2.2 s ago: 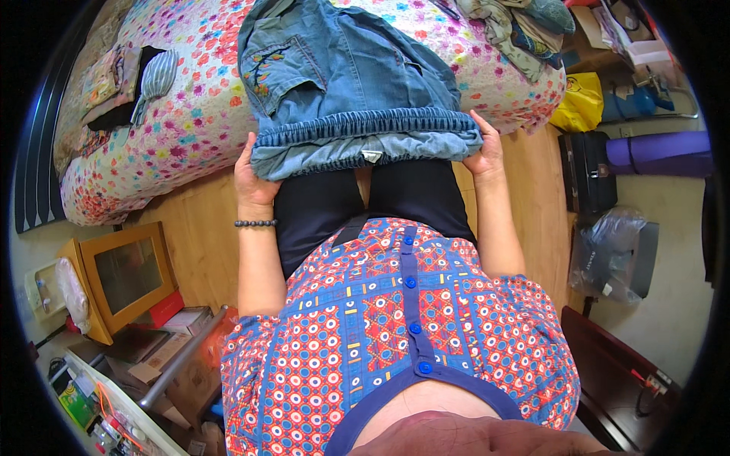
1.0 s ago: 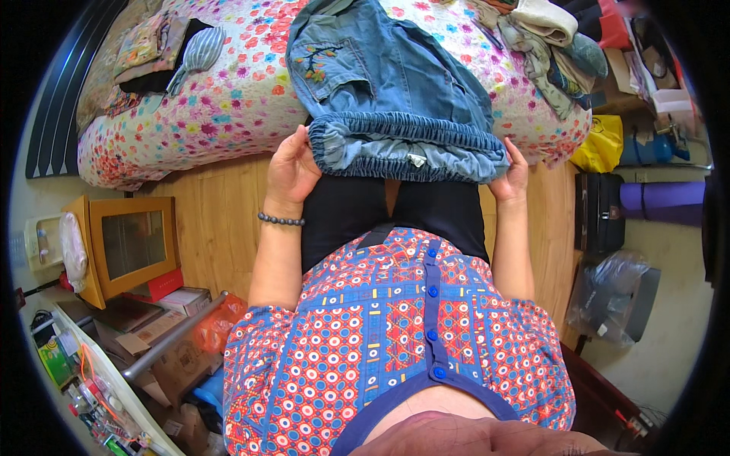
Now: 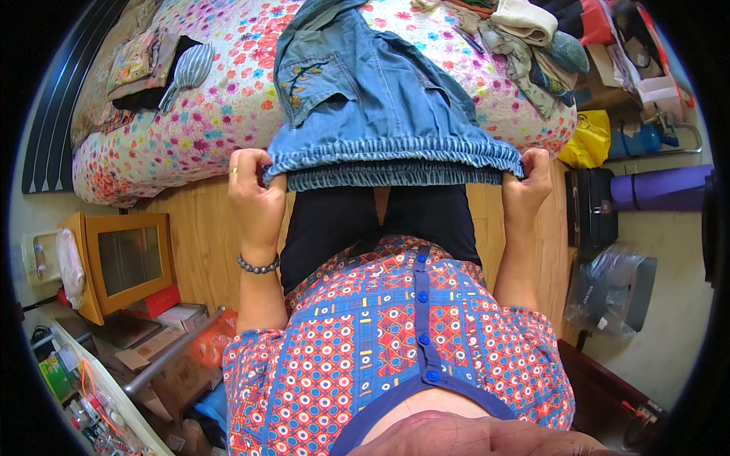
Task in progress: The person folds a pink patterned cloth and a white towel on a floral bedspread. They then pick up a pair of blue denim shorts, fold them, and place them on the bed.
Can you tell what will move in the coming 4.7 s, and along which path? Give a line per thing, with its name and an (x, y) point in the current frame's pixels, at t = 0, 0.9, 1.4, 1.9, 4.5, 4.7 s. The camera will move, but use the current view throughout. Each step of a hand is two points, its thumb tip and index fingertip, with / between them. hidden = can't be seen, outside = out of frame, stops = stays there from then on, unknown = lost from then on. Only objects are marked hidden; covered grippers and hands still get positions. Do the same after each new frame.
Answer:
blue denim shorts: (376, 105) (573, 32) (615, 141) (623, 207) (607, 94) (501, 37)

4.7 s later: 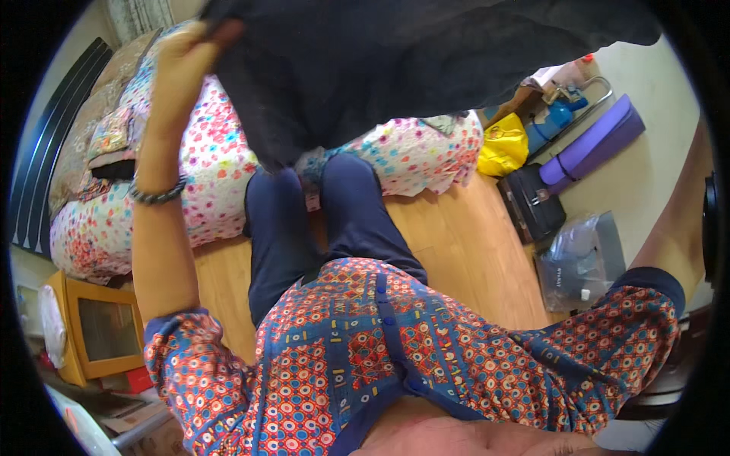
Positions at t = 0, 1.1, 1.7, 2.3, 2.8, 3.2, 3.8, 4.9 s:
blue denim shorts: (388, 63) (318, 221) (323, 233) (313, 230) (318, 226) (308, 231) (305, 239) (301, 236)
left hand: (235, 39)/(239, 37) (273, 242)/(273, 226) (259, 278)/(267, 282) (204, 283)/(215, 275) (187, 291)/(191, 279) (232, 264)/(242, 268) (227, 266)/(233, 269) (205, 260)/(220, 258)
right hand: (643, 71)/(645, 56) (397, 182)/(393, 160) (398, 206)/(394, 207) (433, 211)/(423, 212) (507, 194)/(503, 190) (368, 164)/(368, 144) (346, 149)/(349, 147) (316, 155)/(321, 151)

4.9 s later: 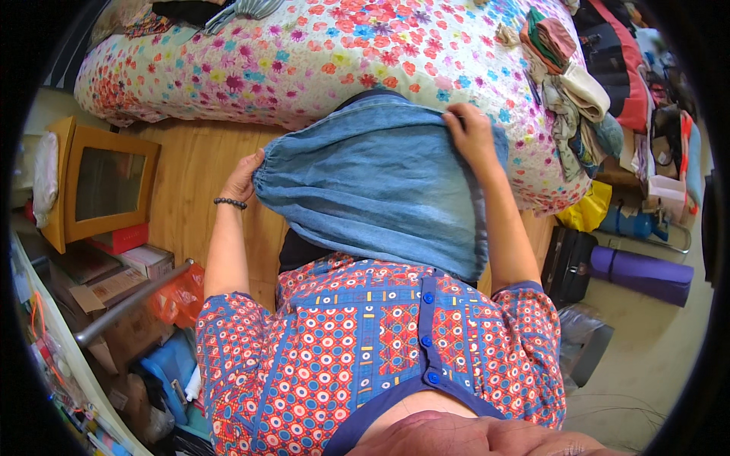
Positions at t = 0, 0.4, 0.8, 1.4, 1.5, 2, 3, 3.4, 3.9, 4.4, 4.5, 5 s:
blue denim shorts: (386, 185) (375, 179) (363, 178) (393, 184) (399, 181) (351, 167) (420, 178) (418, 166) (399, 171) (403, 171) stops
left hand: (260, 150)/(277, 152) (241, 148)/(257, 143) (223, 133)/(242, 130) (295, 173)/(311, 179) (278, 164)/(296, 168) (116, 131)/(131, 128) (334, 137)/(334, 129) (316, 110)/(320, 91) (290, 108)/(300, 111) (334, 84)/(337, 75) (333, 85)/(337, 78) (303, 38)/(314, 42)
right hand: (446, 115)/(452, 114) (413, 96)/(421, 96) (402, 83)/(405, 77) (416, 162)/(423, 129) (466, 164)/(480, 141) (417, 185)/(431, 154) (517, 192)/(508, 177) (498, 210)/(508, 185) (454, 200)/(478, 161) (485, 207)/(499, 188) (484, 202)/(498, 184) (492, 208)/(504, 183)

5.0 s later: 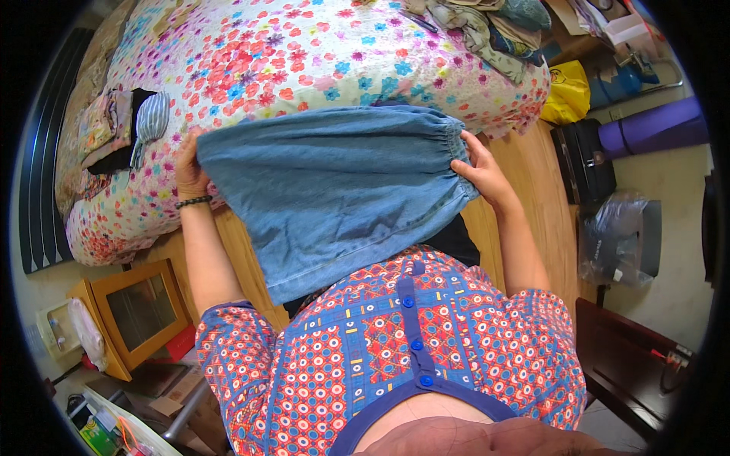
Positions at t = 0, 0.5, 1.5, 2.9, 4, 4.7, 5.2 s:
blue denim shorts: (340, 192) (361, 184) (340, 175) stops
left hand: (195, 134)/(205, 129) (333, 162)/(340, 142) (412, 149)/(404, 142) (431, 174)/(429, 155) (434, 169)/(431, 167) (435, 179)/(435, 173) (442, 185)/(437, 183)
right hand: (450, 165)/(451, 131) (447, 171)/(455, 149) (412, 190)/(413, 184) (443, 168)/(441, 166) (450, 173)/(448, 171) (452, 174)/(452, 174) (415, 39)/(419, 29)

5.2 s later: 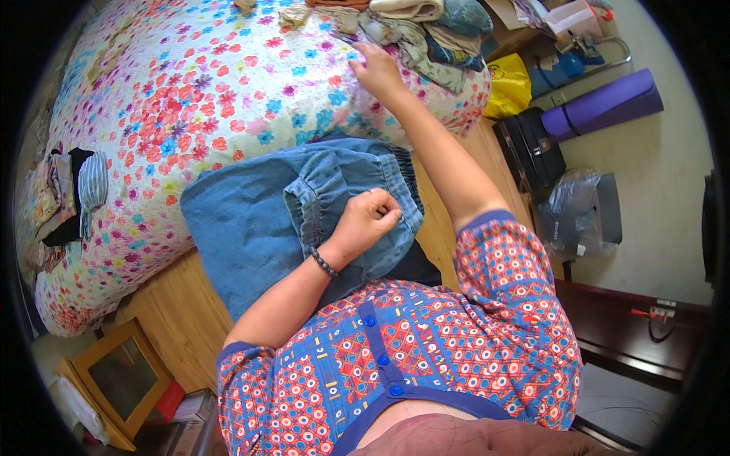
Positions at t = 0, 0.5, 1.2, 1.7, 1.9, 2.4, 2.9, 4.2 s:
blue denim shorts: (291, 217) (293, 224) (295, 225) (294, 224) (293, 224) (302, 231) (306, 236) (289, 232)
small purple thread snips: (346, 39) (396, 110) (405, 239) (404, 232) (404, 231) (418, 204) (413, 189) (411, 198)
left hand: (396, 214)/(392, 213) (401, 221)/(400, 222) (384, 219)/(384, 217) (383, 222)/(385, 218) (383, 219)/(385, 216) (249, 183)/(262, 181) (319, 202)/(323, 196) (349, 190)/(353, 191)
right hand: (353, 62)/(356, 49) (395, 88)/(385, 87) (403, 214)/(392, 238) (402, 210)/(396, 234) (402, 210)/(396, 234) (397, 198)/(406, 198) (396, 188)/(398, 191) (385, 200)/(391, 201)

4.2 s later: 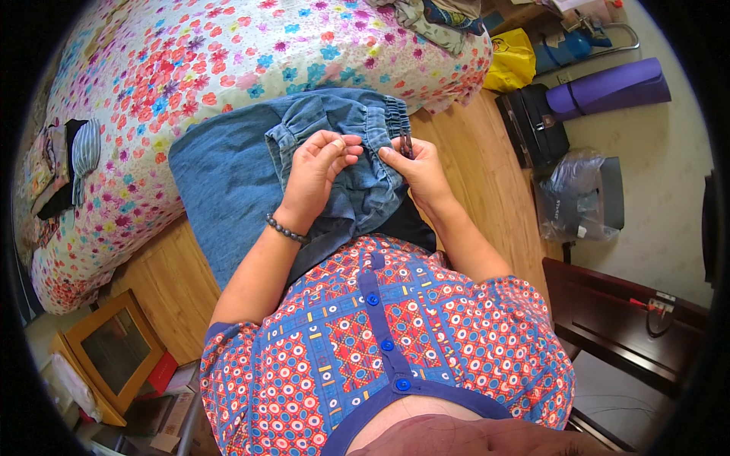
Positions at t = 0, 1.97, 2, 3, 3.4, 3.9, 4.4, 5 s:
blue denim shorts: (276, 182) (275, 180) (274, 181) (284, 194) (293, 193) (294, 186) (289, 190) (288, 190)
small purple thread snips: (406, 146) (382, 160) (382, 158) (403, 146) (406, 146) (408, 134) (397, 132) (380, 130)
left hand: (342, 140)/(346, 141) (339, 148)/(342, 148) (338, 147)/(341, 147) (100, 156)/(100, 151) (115, 149)/(112, 144) (285, 152)/(277, 128) (303, 136)/(303, 129) (310, 129)/(314, 120)
right hand: (380, 152)/(386, 154) (381, 139)/(377, 164) (382, 139)/(377, 164) (385, 145)/(400, 140) (387, 142)/(403, 138) (395, 129)/(401, 119) (345, 149)/(345, 147) (365, 127)/(360, 137)

